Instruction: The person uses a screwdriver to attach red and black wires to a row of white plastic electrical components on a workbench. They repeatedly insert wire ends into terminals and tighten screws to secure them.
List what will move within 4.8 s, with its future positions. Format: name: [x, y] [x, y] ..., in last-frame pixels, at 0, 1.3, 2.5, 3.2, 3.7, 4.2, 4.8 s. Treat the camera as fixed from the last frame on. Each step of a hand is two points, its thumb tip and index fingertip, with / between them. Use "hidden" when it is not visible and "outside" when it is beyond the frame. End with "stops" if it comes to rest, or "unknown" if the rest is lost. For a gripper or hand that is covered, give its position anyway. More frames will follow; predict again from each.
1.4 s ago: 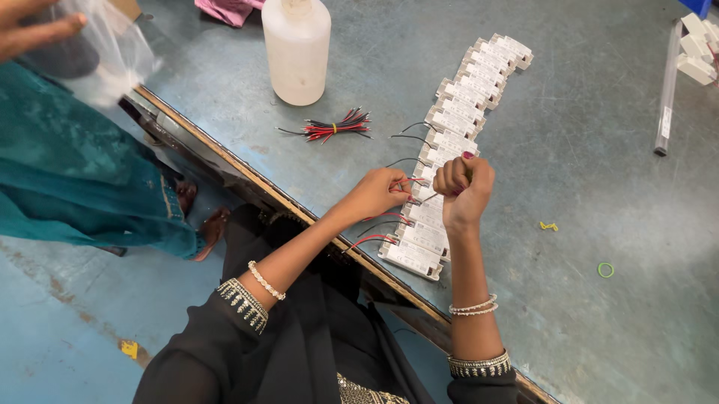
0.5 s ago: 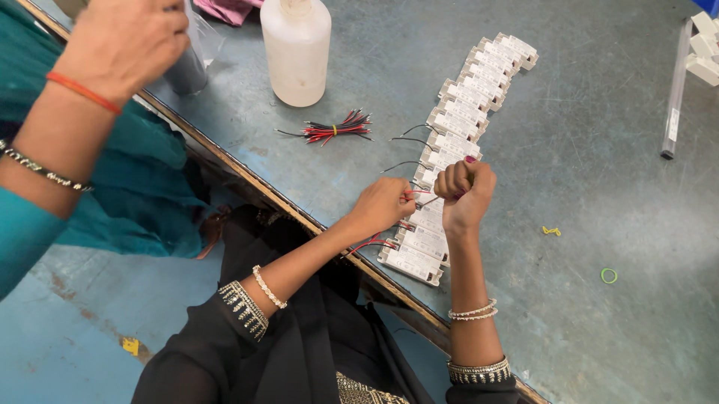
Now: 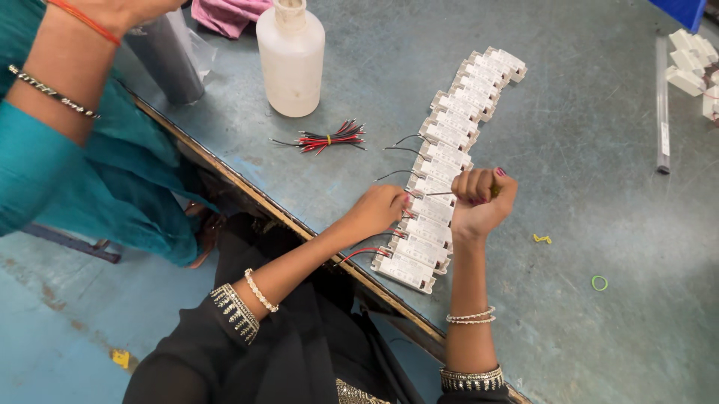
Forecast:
yellow-handled screwdriver: [472, 192] [457, 192] [482, 198] [436, 196] [441, 198] [439, 196] [431, 191]
bundle of red and black wires: [328, 139] [328, 139] [339, 139] [403, 161] [396, 178] [395, 187] [395, 180]
left hand: [404, 198]/[403, 206] [419, 190]/[414, 187] [347, 143]/[337, 132] [409, 152]/[409, 158] [399, 171]/[402, 173] [400, 183]/[402, 183] [398, 180]/[401, 183]
right hand: [499, 173]/[488, 200] [478, 168]/[474, 198] [516, 172]/[509, 200] [431, 171]/[420, 174] [426, 177]/[421, 173] [419, 180]/[417, 176] [415, 183]/[413, 177]

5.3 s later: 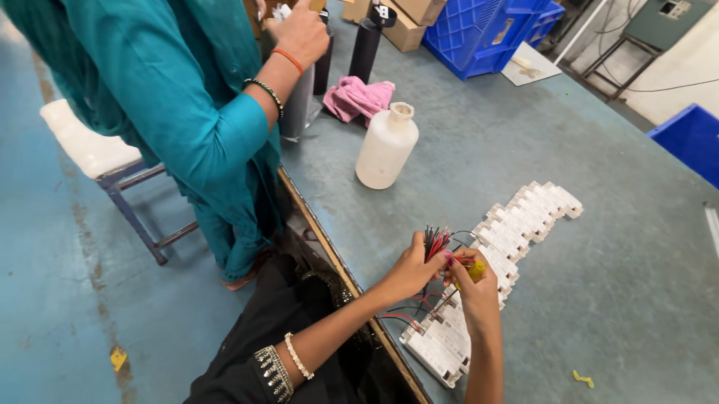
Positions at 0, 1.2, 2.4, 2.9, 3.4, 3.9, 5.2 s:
yellow-handled screwdriver: [470, 276] [497, 281] [518, 263] [515, 262] [511, 263] [508, 261] [518, 248]
bundle of red and black wires: [433, 252] [394, 212] stops
short red and black wire leads: [453, 258] [470, 259] [482, 255] [482, 255] [481, 257] [483, 259] [491, 240]
left hand: [446, 252]/[432, 248] [472, 259]/[469, 267] [478, 261]/[464, 255] [478, 263]/[465, 258] [473, 263]/[468, 257] [475, 263]/[474, 259] [484, 243]/[483, 238]
right hand: [453, 261]/[452, 255] [487, 261]/[484, 261] [553, 253]/[533, 278] [543, 250]/[530, 275] [537, 250]/[527, 274] [533, 248]/[523, 271] [554, 233]/[534, 256]

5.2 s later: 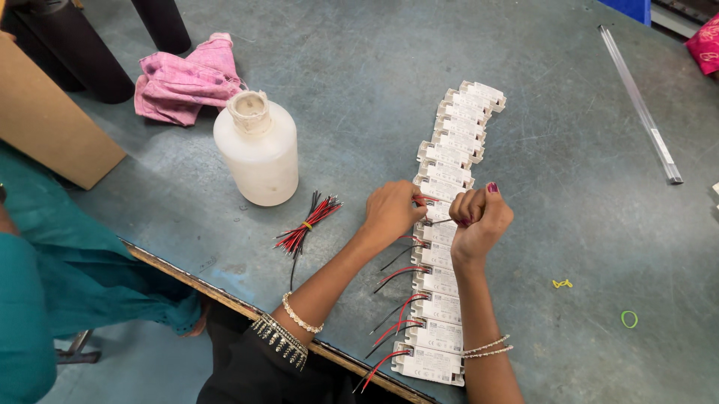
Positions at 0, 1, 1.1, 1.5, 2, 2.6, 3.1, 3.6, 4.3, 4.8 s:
yellow-handled screwdriver: [461, 218] [460, 215] [460, 217] [462, 217] [462, 217] [479, 209] [465, 207] [463, 207] stops
short red and black wire leads: [427, 201] [430, 204] [432, 206] [435, 207] [423, 176] [415, 192] [423, 198] [424, 199] stops
left hand: [421, 208]/[418, 201] [427, 218]/[422, 213] [428, 220]/[424, 214] [431, 221]/[426, 216] [411, 175]/[419, 175] [411, 194]/[406, 188] [420, 200]/[416, 198] [422, 203]/[417, 199] [426, 202]/[418, 199] [425, 199]/[423, 199]
right hand: [495, 186]/[481, 220] [489, 184]/[478, 217] [489, 184]/[480, 217] [490, 186]/[481, 218] [485, 189]/[475, 217] [513, 192]/[498, 218] [493, 193]/[485, 220] stops

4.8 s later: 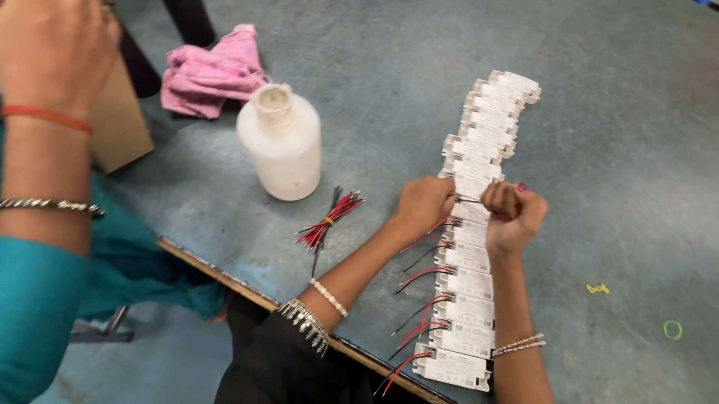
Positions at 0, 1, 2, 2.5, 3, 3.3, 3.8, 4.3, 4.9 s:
yellow-handled screwdriver: [490, 202] [490, 198] [488, 207] [501, 237] [388, 212] [379, 211] [377, 224] [381, 226] [370, 220]
white plastic component: [464, 284] [464, 284] [464, 284] [464, 284] [464, 284] [464, 284] [464, 284] [489, 300] [604, 284]
white plastic component: [463, 258] [463, 258] [463, 258] [463, 258] [463, 258] [463, 258] [470, 267] [501, 275] [715, 271]
white plastic component: [467, 235] [467, 235] [467, 235] [467, 235] [467, 235] [471, 240] [479, 251] [512, 262] outside
white plastic component: [469, 211] [469, 211] [469, 211] [469, 211] [469, 211] [476, 221] [492, 245] [534, 266] outside
short red and black wire leads: [456, 198] [455, 191] [434, 197] [439, 207] [445, 221] [445, 221] [445, 221] [493, 248] outside
left hand: [452, 195]/[449, 195] [451, 192]/[447, 190] [432, 189]/[432, 184] [477, 252]/[487, 217] [384, 234]/[387, 236] [380, 234]/[381, 246] [380, 246]/[381, 263] [381, 250]/[382, 266] [375, 240]/[379, 259]
right hand: [521, 190]/[517, 217] [523, 186]/[520, 213] [517, 186]/[514, 213] [549, 215]/[534, 239] [485, 183]/[467, 191] [442, 189]/[450, 192] [443, 254]/[449, 225] [470, 255]/[478, 229] [622, 194]/[663, 179]

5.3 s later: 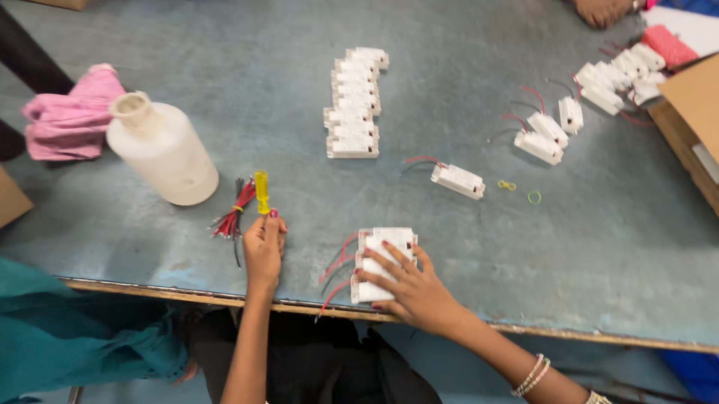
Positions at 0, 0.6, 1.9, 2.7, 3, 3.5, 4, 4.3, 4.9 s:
yellow-handled screwdriver: [262, 196] [254, 196] [252, 190] [253, 216] [255, 223] [264, 223] [251, 225] [247, 229] [265, 234]
row of white plastic components without wires: [355, 102] [355, 102] [355, 102] [357, 114] [354, 121] [367, 164] [380, 206] [366, 211] [376, 208]
white plastic component: [380, 292] [469, 175] hidden hidden hidden hidden hidden hidden hidden
white plastic component: [385, 265] [478, 162] hidden hidden hidden hidden hidden hidden hidden
white plastic component: [388, 240] [485, 149] hidden hidden hidden hidden hidden hidden hidden
left hand: [274, 215]/[283, 232] [266, 214]/[277, 230] [262, 210]/[273, 226] [257, 240]/[264, 262] [259, 246]/[267, 267] [272, 247]/[283, 261] [266, 245]/[282, 258] [263, 252]/[278, 261] [274, 256]/[286, 266]
right hand: [373, 307]/[359, 271] [449, 195]/[462, 165] [448, 39]/[450, 27] [331, 58]/[363, 41] [329, 70]/[347, 45] [341, 122]/[352, 92] [353, 155]/[359, 122] [340, 153]/[344, 122] [347, 154]/[352, 122]

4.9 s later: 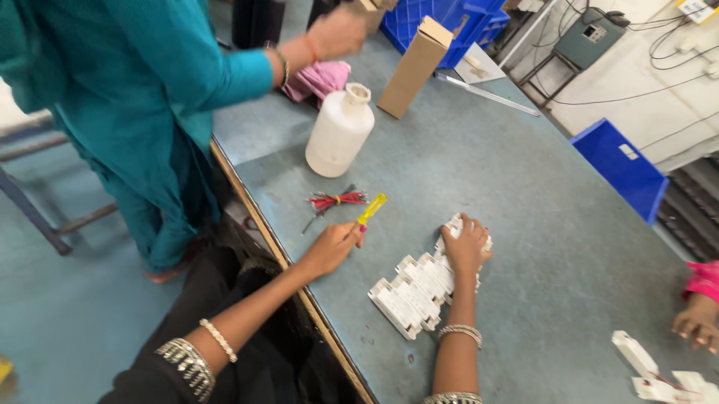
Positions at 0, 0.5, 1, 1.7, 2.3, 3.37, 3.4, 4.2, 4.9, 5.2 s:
yellow-handled screwdriver: [370, 211] [376, 215] [369, 214] [444, 337] [446, 339] [479, 278] [480, 276] [482, 265] [468, 276] [440, 267]
bundle of red and black wires: [337, 200] [337, 200] [337, 200] [337, 200] [337, 200] [337, 200] [337, 200] [337, 200] [386, 203] [408, 227]
row of white plastic components without wires: [429, 281] [434, 280] [436, 273] [451, 264] [446, 267] [424, 277] [423, 277] [428, 282] [415, 285] [415, 285]
left hand: [362, 227]/[356, 243] [365, 232]/[357, 249] [366, 229]/[361, 241] [493, 246]/[499, 217] [469, 256]/[482, 233] [435, 191]/[438, 186] [434, 191]/[438, 187] [450, 203]/[452, 195] [390, 202]/[391, 206] [416, 223]/[420, 228]
right hand: [443, 229]/[464, 215] [447, 228]/[468, 221] [386, 193]/[371, 186] [400, 295]/[420, 276] [403, 308]/[419, 289] [504, 273]/[507, 264] [504, 274]/[508, 264] [504, 258]/[508, 255] [485, 258]/[482, 254] [443, 242]/[439, 233]

